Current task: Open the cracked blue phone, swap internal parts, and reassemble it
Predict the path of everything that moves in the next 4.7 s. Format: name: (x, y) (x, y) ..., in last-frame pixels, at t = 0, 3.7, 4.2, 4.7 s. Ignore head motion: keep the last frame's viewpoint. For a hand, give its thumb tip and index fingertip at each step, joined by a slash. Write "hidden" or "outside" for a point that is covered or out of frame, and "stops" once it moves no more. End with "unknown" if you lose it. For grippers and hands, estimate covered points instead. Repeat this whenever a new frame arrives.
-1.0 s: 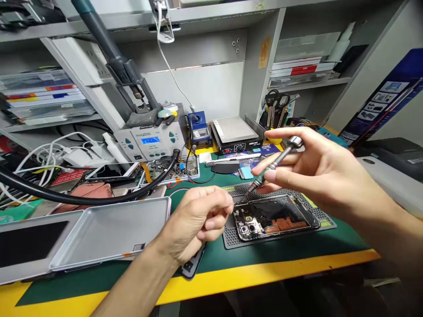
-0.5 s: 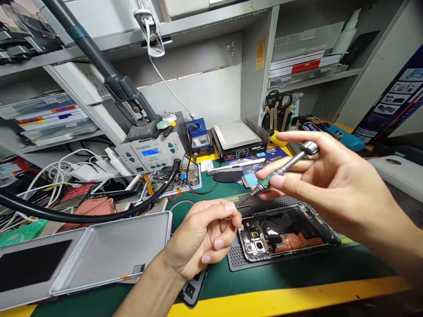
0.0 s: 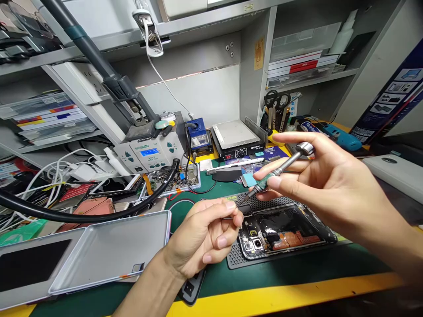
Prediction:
left hand: (236, 204)/(237, 222) (156, 240)/(156, 251) (135, 255)/(154, 266) (150, 248)/(143, 260)

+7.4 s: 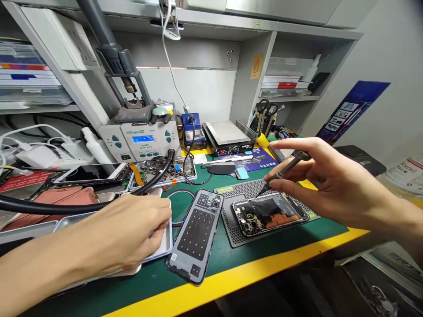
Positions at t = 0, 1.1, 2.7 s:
precision screwdriver with green grip: (284, 171) (283, 166) (338, 175)
tiny phone screw: hidden (252, 196) (271, 201)
left hand: (159, 223)/(155, 234) (249, 194)/(253, 200) (267, 199)/(278, 217)
right hand: (277, 185)/(272, 147) (281, 169)/(277, 145) (328, 184)/(337, 151)

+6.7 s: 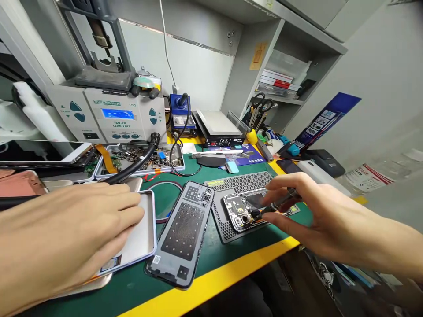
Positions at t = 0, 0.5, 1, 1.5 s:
precision screwdriver with green grip: hidden (274, 204) (277, 207) (333, 170)

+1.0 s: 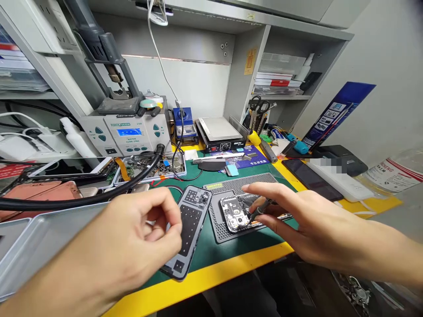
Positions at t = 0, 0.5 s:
precision screwdriver with green grip: (262, 208) (304, 170)
left hand: (179, 233)/(170, 236) (247, 198)/(241, 202)
right hand: (265, 218)/(245, 190) (293, 179)/(301, 139)

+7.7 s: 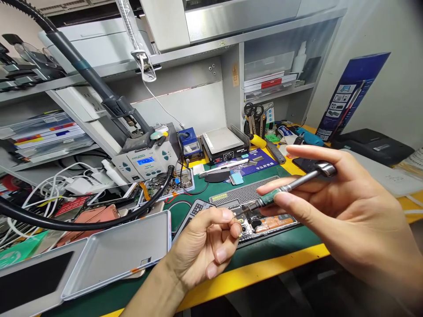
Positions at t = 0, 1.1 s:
left hand: (231, 213)/(232, 230) (228, 257)/(243, 259)

